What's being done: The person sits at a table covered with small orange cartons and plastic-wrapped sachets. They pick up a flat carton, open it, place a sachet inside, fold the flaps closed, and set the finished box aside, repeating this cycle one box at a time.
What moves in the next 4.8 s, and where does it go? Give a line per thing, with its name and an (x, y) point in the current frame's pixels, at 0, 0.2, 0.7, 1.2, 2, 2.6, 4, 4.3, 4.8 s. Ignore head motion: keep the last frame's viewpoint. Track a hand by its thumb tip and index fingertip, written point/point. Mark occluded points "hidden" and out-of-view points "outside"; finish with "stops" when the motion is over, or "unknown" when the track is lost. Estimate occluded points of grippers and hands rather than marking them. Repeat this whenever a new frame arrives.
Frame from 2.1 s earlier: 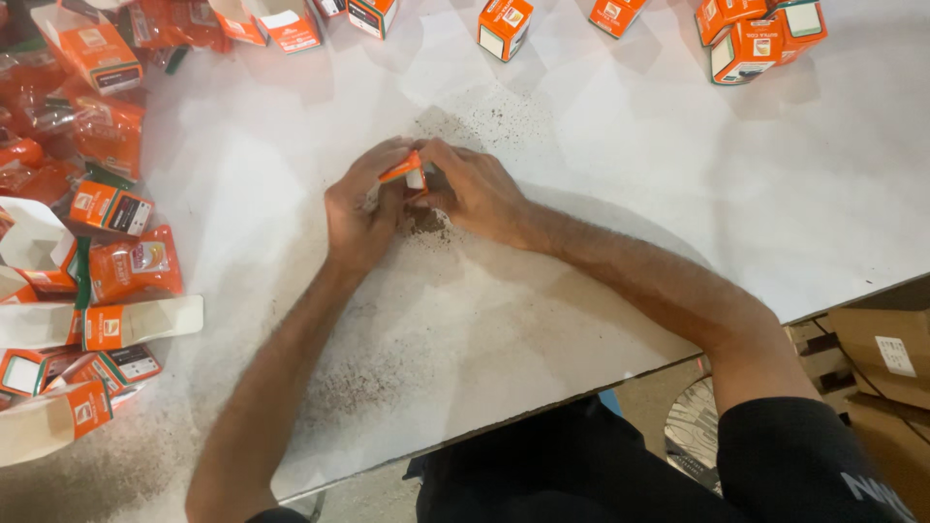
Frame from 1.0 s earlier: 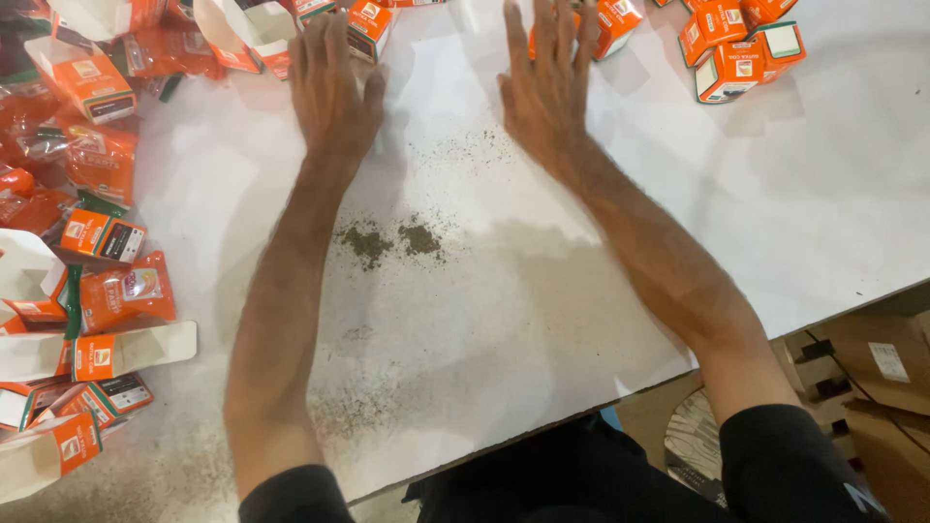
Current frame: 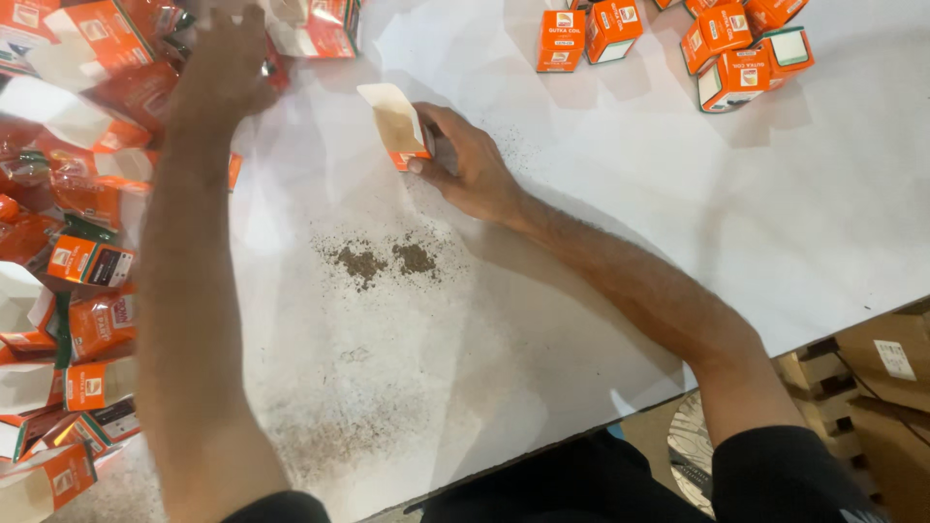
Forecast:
small orange carton: (404, 134) (395, 157) (402, 180) (402, 189) (381, 198) (393, 206) hidden hidden hidden
small orange carton: (323, 29) (323, 29) (323, 29) (323, 29) (323, 29) (323, 29) (389, 166) (384, 189) (388, 195)
orange plastic sachet: (270, 70) (287, 126) (398, 199) (409, 190) (382, 202) hidden hidden hidden hidden
orange plastic sachet: hidden hidden (156, 100) (156, 100) (156, 100) (156, 100) (156, 86) (292, 156) (377, 189)
left hand: (280, 74)/(262, 33) (273, 122)/(268, 109) (391, 215)/(389, 207) (398, 188)/(398, 178) (362, 190)/(381, 179) (390, 220)/(387, 192) (227, 85)/(177, 34) (315, 147)/(291, 122) (398, 207)/(387, 185)
right hand: (410, 168)/(411, 107) (405, 194)/(403, 135) (414, 232)/(403, 181) (412, 227)/(399, 160) (419, 216)/(385, 181) (417, 219)/(408, 179) (407, 184)/(406, 121) (402, 201)/(396, 147) (405, 213)/(393, 162)

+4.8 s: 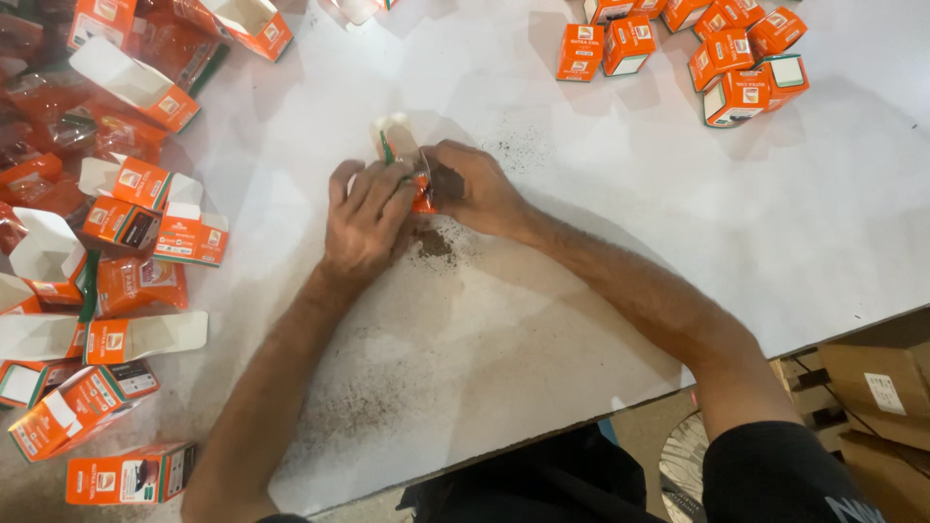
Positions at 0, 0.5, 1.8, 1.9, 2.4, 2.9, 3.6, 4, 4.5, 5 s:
small orange carton: (418, 177) (407, 169) (422, 183) (421, 189) (558, 4) (558, 4) hidden hidden hidden hidden
small orange carton: (257, 28) (257, 28) (257, 28) (257, 28) (250, 11) (442, 113) (443, 177) (431, 167) (415, 180) (419, 173)
orange plastic sachet: (182, 51) (182, 51) (182, 51) (182, 51) (182, 51) (179, 39) (420, 187) (417, 174) stops
left hand: (418, 199)/(410, 176) (402, 168)/(398, 166) (416, 199)/(412, 183) (414, 202)/(422, 187) (281, 39)/outside (235, 33)/outside (417, 193)/(409, 164) (429, 186)/(416, 169) (406, 151)/(368, 122) (413, 157)/(404, 141)
right hand: (423, 207)/(415, 158) (421, 210)/(416, 147) (422, 206)/(419, 158) (421, 205)/(416, 174) (441, 160)/(453, 95) (434, 163)/(448, 103) (429, 211)/(420, 162) (428, 207)/(424, 157) (425, 205)/(419, 145) (421, 207)/(413, 141)

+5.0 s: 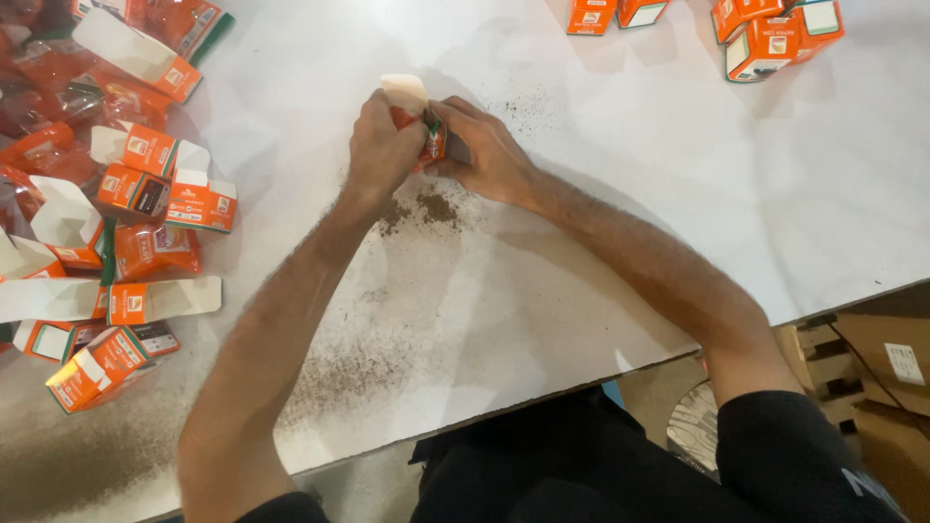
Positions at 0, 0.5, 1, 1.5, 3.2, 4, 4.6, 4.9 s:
small orange carton: (420, 134) (416, 138) (415, 144) (413, 142) (475, 79) (595, 9) stops
small orange carton: (202, 206) (202, 206) (202, 206) (202, 206) (202, 206) (202, 206) (265, 246) (319, 251)
orange carton with long white flap: (147, 301) (147, 301) (147, 301) (147, 301) (147, 301) (147, 301) (165, 261) hidden
small orange carton: (99, 369) (99, 369) (99, 369) (99, 369) (99, 369) (99, 369) (65, 260) (100, 94)
small orange carton: (154, 340) (154, 340) (154, 340) (154, 340) (154, 340) (152, 315) (151, 300) (181, 162)
left hand: (419, 122)/(410, 104) (410, 124)/(416, 122) (420, 134)/(416, 117) (417, 139)/(414, 120) (377, 193)/(360, 145) unknown
right hand: (428, 174)/(418, 104) (427, 174)/(414, 107) (424, 174)/(419, 108) (429, 167)/(414, 110) (478, 110)/(479, 67) (471, 119)/(481, 47) (327, 292)/(274, 226) (347, 255)/(313, 229)

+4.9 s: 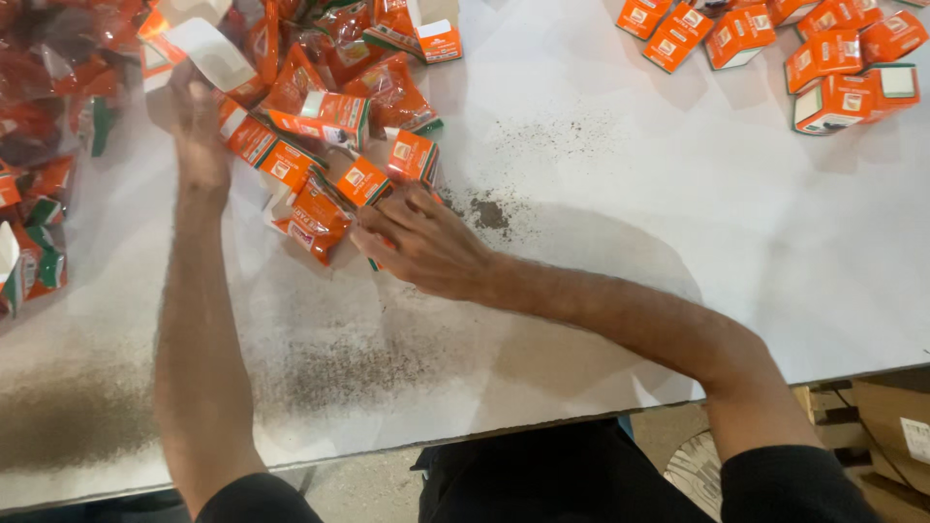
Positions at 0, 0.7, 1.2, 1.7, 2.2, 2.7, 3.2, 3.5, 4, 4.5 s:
small orange carton: (381, 240) (511, 215) (522, 216) (509, 211) (508, 216) (491, 215) (486, 217) (488, 218) (500, 222) (612, 103)
small orange carton: (413, 155) (413, 155) (413, 155) (413, 155) (413, 155) (429, 162) (510, 51) stops
small orange carton: (189, 58) (239, 73) stops
orange plastic sachet: (315, 218) (298, 195) (494, 224) (491, 222) (498, 232) (482, 219) (479, 221) hidden hidden hidden
left hand: (195, 69)/(177, 26) (320, 200)/(302, 164) (489, 244)/(489, 214) (506, 256)/(491, 213) (502, 245)/(496, 207) (476, 218)/(467, 183) (466, 216)/(479, 200) (481, 209)/(480, 199) (487, 241)/(484, 223) (483, 155)/(504, 120)
right hand: (385, 250)/(361, 218) (517, 246)/(515, 182) (505, 254)/(507, 204) (503, 251)/(504, 195) (505, 252)/(502, 197) (500, 250)/(502, 192) (505, 246)/(490, 203) (505, 248)/(495, 213) (504, 244)/(504, 214) (563, 182)/(572, 141)

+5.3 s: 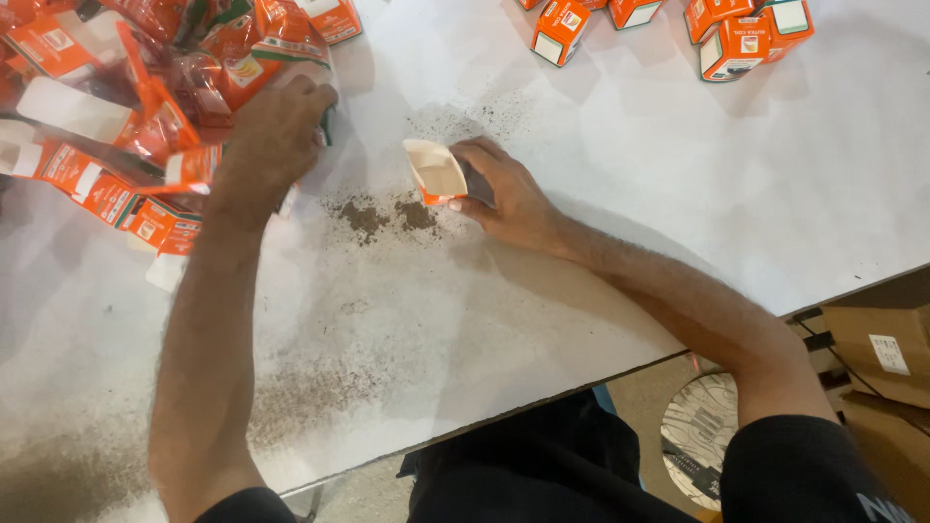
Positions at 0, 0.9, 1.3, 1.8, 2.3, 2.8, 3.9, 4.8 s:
small orange carton: (442, 176) (436, 189) (431, 186) (421, 189) (411, 191) (419, 190) (524, 48) (524, 48)
small orange carton: (283, 207) (283, 207) (283, 207) (283, 207) (283, 207) (283, 207) (267, 216) (413, 209)
orange plastic sachet: (298, 116) (431, 182) (431, 184) (424, 189) hidden hidden hidden hidden
left hand: (316, 128)/(331, 99) (429, 180)/(401, 155) (433, 191)/(421, 169) (422, 181)/(410, 171) (412, 188)/(407, 175) (409, 179)/(411, 178) (312, 228)/(269, 190) unknown
right hand: (449, 209)/(443, 155) (451, 217)/(436, 165) (451, 216)/(437, 166) (446, 215)/(436, 161) (445, 223)/(417, 173) (448, 211)/(426, 184) (421, 223)/(418, 156) (425, 246)/(427, 173)

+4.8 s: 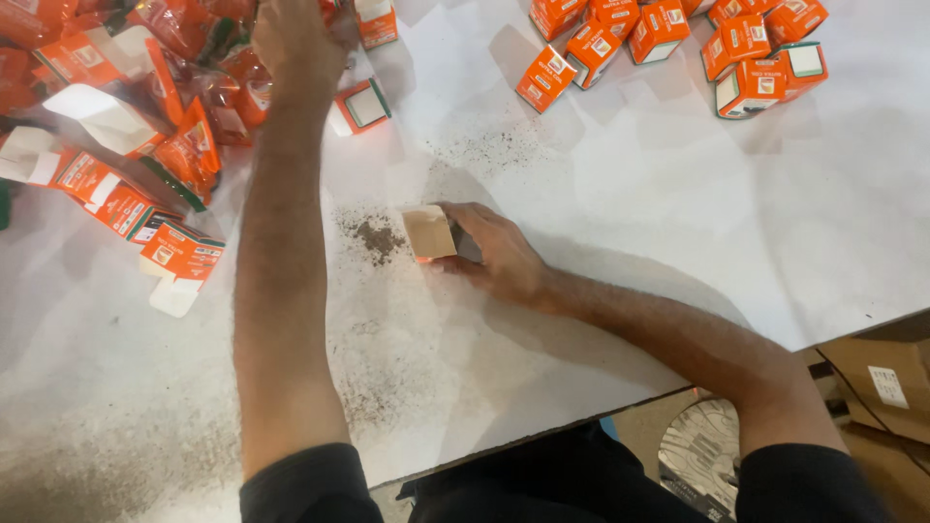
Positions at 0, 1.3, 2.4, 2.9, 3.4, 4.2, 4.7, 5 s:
small orange carton: (433, 235) (422, 236) (433, 232) (437, 212) (516, 85) stops
small orange carton: (360, 106) (360, 106) (360, 106) (360, 106) (454, 170) (457, 211) (449, 210) (441, 210)
orange plastic sachet: (250, 90) (250, 90) (250, 90) (250, 90) (250, 90) (411, 227) (442, 218) (434, 208)
right hand: (437, 267)/(442, 195) (442, 259)/(430, 201) (452, 251)/(449, 202) (469, 223)/(451, 195) (457, 202)/(465, 139) (450, 247)/(449, 201) (453, 247)/(449, 175) (452, 246)/(447, 181)

